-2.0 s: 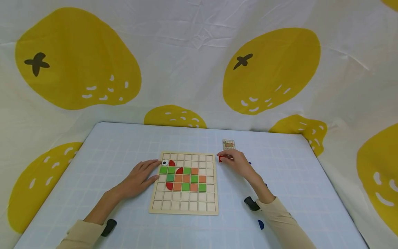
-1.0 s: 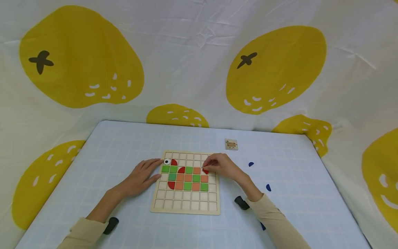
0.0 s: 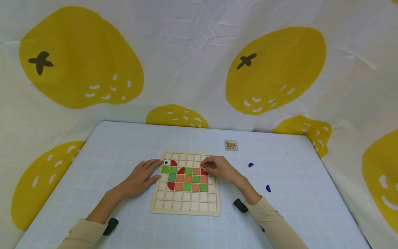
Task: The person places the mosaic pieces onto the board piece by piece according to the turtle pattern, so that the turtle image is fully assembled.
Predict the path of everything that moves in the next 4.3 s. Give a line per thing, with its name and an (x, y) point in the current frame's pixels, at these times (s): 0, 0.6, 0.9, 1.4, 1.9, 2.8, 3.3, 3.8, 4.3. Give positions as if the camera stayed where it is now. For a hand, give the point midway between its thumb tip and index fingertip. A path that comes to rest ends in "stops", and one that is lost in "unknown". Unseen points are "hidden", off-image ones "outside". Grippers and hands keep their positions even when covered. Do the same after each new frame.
blue semicircle mosaic piece: (251, 165) (251, 165) (251, 165) (251, 165) (252, 167) (250, 169) (250, 170) (251, 170) (244, 171)
right hand: (202, 169) (218, 165) (228, 163) (245, 165) (250, 168) (250, 171) (250, 172) (250, 173) (245, 173)

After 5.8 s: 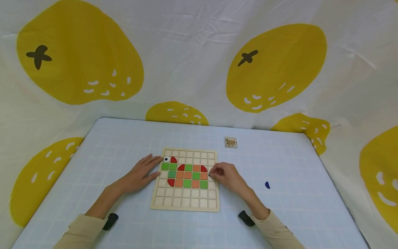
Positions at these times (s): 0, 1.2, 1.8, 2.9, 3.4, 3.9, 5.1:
blue semicircle mosaic piece: (267, 185) (267, 185) (267, 185) (260, 182) (245, 178) (226, 179) (194, 193)
right hand: (209, 177) (239, 176) (261, 181) (260, 185) (243, 181) (224, 182) (194, 195)

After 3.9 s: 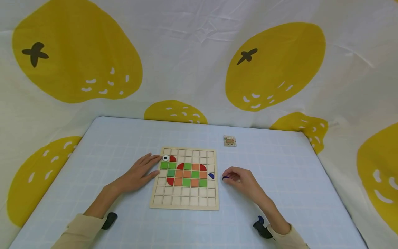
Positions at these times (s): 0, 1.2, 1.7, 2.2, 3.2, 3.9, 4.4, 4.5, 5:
blue semicircle mosaic piece: (225, 178) (193, 192) (192, 195) stops
blue semicircle mosaic piece: (261, 219) (261, 219) (261, 219) (261, 219) (261, 219) (261, 218) (259, 217) (259, 215) (254, 207)
right hand: (223, 181) (193, 194) (192, 196) (206, 192) (249, 207) (260, 222) (259, 221) (258, 221) (253, 211)

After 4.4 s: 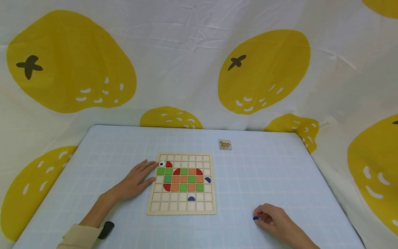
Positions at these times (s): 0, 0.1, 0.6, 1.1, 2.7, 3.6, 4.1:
blue semicircle mosaic piece: (256, 218) (255, 217) (250, 208) (235, 195) (180, 191) (172, 199) (174, 199)
right hand: (255, 223) (254, 222) (249, 212) (235, 200) (178, 195) (170, 200) (176, 195)

